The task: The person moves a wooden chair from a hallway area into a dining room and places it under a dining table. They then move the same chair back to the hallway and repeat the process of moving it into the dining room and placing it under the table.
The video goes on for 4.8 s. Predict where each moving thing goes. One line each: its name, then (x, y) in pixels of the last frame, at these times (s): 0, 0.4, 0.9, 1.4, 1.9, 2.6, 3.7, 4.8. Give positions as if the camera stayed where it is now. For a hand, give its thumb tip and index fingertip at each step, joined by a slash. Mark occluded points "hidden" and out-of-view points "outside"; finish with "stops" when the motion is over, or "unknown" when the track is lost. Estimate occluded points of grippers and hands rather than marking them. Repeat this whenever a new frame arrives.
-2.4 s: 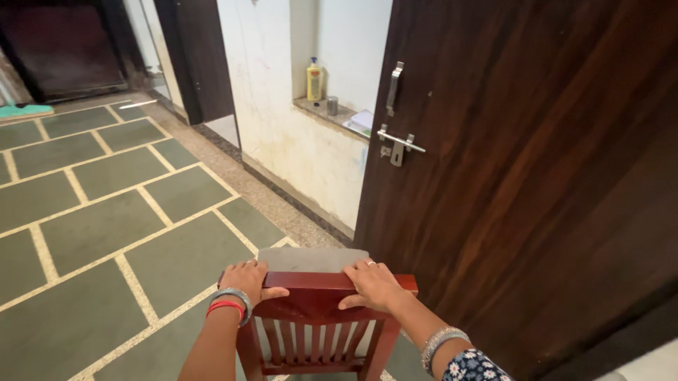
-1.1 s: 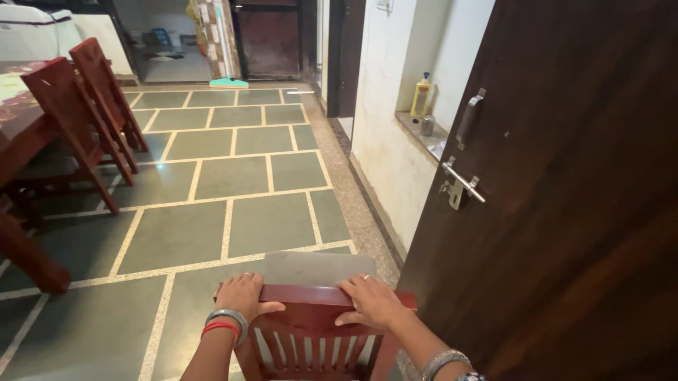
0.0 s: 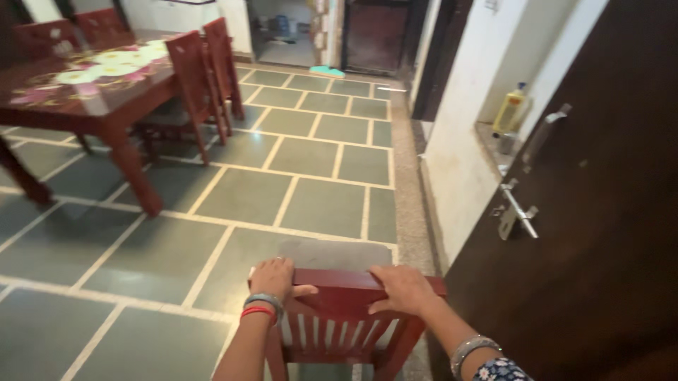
red wooden chair with grey seat: (341, 309) (333, 350) outside outside (293, 377) (289, 376) (252, 306) (123, 227)
left hand: (316, 292)/(286, 270) (319, 327)/(279, 312) (320, 366)/(270, 369) (295, 369)/outside (286, 368)/outside (266, 373)/outside (229, 315)/(188, 333) (98, 221)/(55, 238)
right hand: (370, 313)/(372, 271) (377, 329)/(370, 285) (371, 336)/(355, 295) (333, 319)/(307, 284) (329, 319)/(302, 279) (318, 324)/(312, 284) (276, 274)/(268, 244) (151, 204)/(134, 181)

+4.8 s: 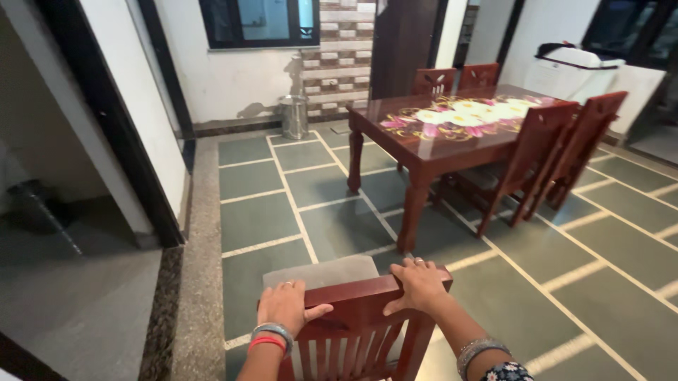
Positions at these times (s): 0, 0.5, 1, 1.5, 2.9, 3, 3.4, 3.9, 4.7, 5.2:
red wooden chair with grey seat: (347, 326) (348, 261) (339, 225) (322, 196) (304, 144) (302, 142) (296, 136) (296, 126) (295, 112) (287, 106)
left hand: (332, 308)/(298, 293) (334, 252)/(303, 244) (331, 211)/(305, 208) (314, 184)/(293, 182) (295, 134)/(279, 131) (294, 131)/(279, 129) (291, 125)/(277, 123) (292, 116)/(279, 115) (288, 105)/(278, 103) (286, 98)/(278, 97)
right hand: (389, 318)/(395, 276) (379, 255)/(382, 224) (370, 216)/(370, 192) (350, 191)/(354, 170) (322, 139)/(324, 126) (320, 137)/(323, 124) (317, 132)/(320, 119) (315, 122)/(318, 110) (309, 109)/(313, 100) (305, 102)/(310, 94)

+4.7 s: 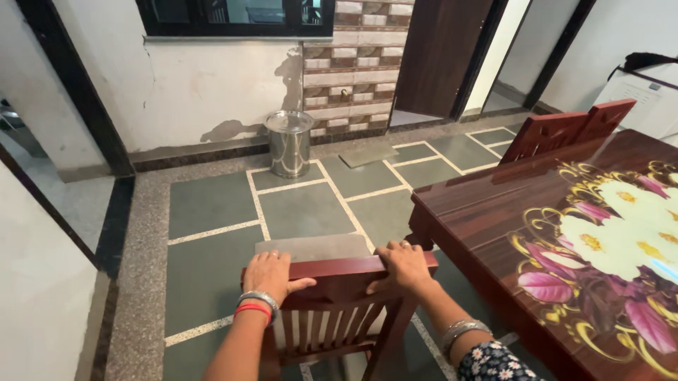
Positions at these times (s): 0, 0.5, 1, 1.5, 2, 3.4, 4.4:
red wooden chair with grey seat: (335, 302) (304, 257) (296, 227) (301, 200) (301, 174) (291, 135) (304, 119)
left hand: (314, 283)/(283, 264) (303, 237)/(280, 222) (296, 208)/(276, 194) (308, 183)/(294, 173) (300, 160)/(289, 153) (292, 121)/(295, 119) (303, 108)/(311, 109)
right hand: (371, 294)/(378, 253) (352, 251)/(361, 222) (336, 222)/(349, 197) (346, 199)/(361, 175) (332, 179)/(352, 160) (315, 146)/(337, 138) (311, 129)/(331, 123)

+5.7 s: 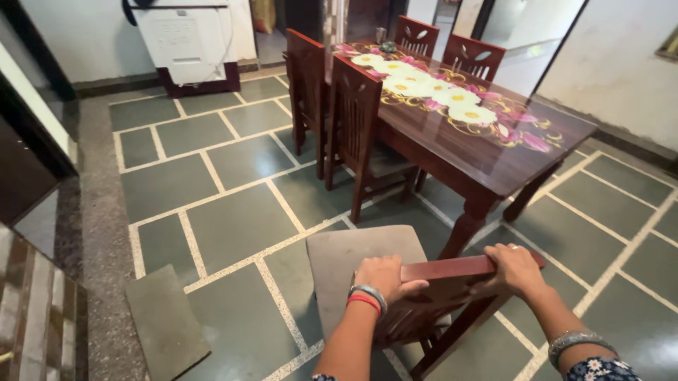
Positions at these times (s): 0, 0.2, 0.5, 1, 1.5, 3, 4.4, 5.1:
red wooden chair with grey seat: (413, 298) (399, 291) (372, 276) (340, 255) (328, 245) (290, 185) (337, 149) (336, 145)
left hand: (427, 284)/(392, 270) (407, 277)/(377, 264) (376, 258)/(353, 242) (333, 230)/(315, 218) (321, 222)/(307, 208) (289, 166)/(289, 157) (336, 137)/(334, 131) (332, 133)/(333, 126)
right hand: (473, 292)/(485, 258) (458, 292)/(477, 262) (423, 279)/(448, 258) (383, 258)/(402, 245) (372, 255)/(392, 242) (308, 197)/(331, 194) (354, 160)/(374, 160) (346, 158)/(370, 156)

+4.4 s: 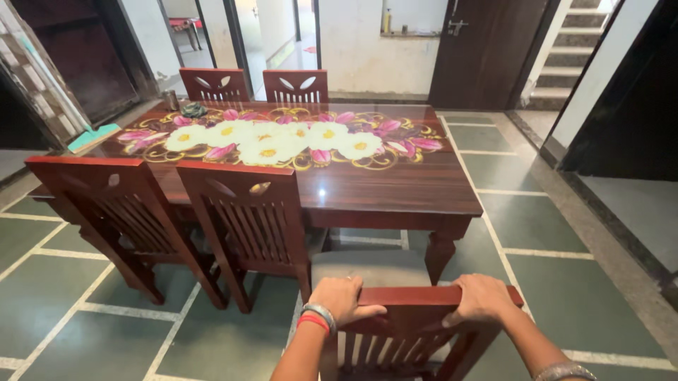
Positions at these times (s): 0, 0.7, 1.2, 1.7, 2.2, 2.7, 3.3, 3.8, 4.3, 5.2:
red wooden chair with grey seat: (394, 323) (387, 318) (384, 288) (394, 264) (397, 275) (396, 286) (386, 268) (383, 250) (385, 256) (383, 248)
left hand: (383, 310)/(350, 295) (368, 308)/(339, 289) (372, 268)/(346, 255) (372, 232)/(344, 221) (379, 249)/(350, 236) (389, 271)/(360, 257) (376, 247)/(350, 235) (373, 219)/(349, 210) (372, 229)/(348, 218) (367, 218)/(346, 206)
right hand: (447, 326)/(450, 299) (433, 331)/(445, 298) (430, 288)/(438, 260) (429, 250)/(433, 225) (436, 264)/(441, 238) (443, 283)/(453, 263) (425, 262)/(436, 241) (422, 237)/(432, 215) (422, 247)/(431, 222) (417, 240)/(425, 216)

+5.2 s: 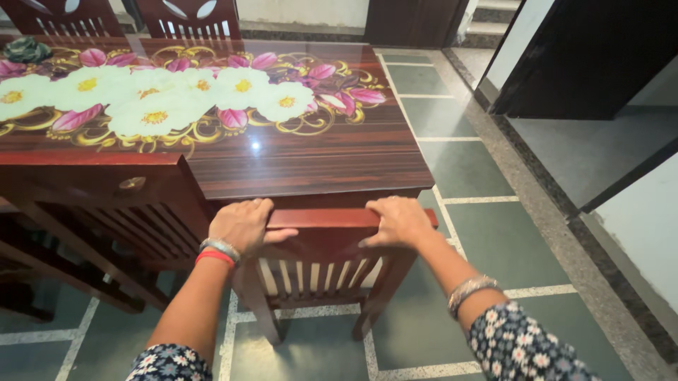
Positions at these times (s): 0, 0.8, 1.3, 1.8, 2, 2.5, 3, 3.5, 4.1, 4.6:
red wooden chair with grey seat: (320, 267) (328, 234) (320, 210) (315, 188) (313, 180) (308, 183) (312, 178) (316, 179) (308, 188) (294, 187)
left hand: (295, 231)/(262, 216) (302, 207)/(269, 195) (298, 187)/(267, 175) (301, 167)/(272, 156) (301, 158)/(274, 148) (303, 163)/(276, 151) (307, 163)/(280, 150) (313, 164)/(284, 151) (298, 167)/(274, 149) (170, 188)/(152, 152)
right hand: (363, 248)/(372, 212) (365, 220)/(371, 184) (358, 202)/(366, 169) (357, 183)/(366, 153) (357, 176)/(366, 145) (358, 177)/(370, 152) (360, 172)/(373, 147) (364, 172)/(376, 145) (350, 180)/(362, 147) (224, 169)/(226, 136)

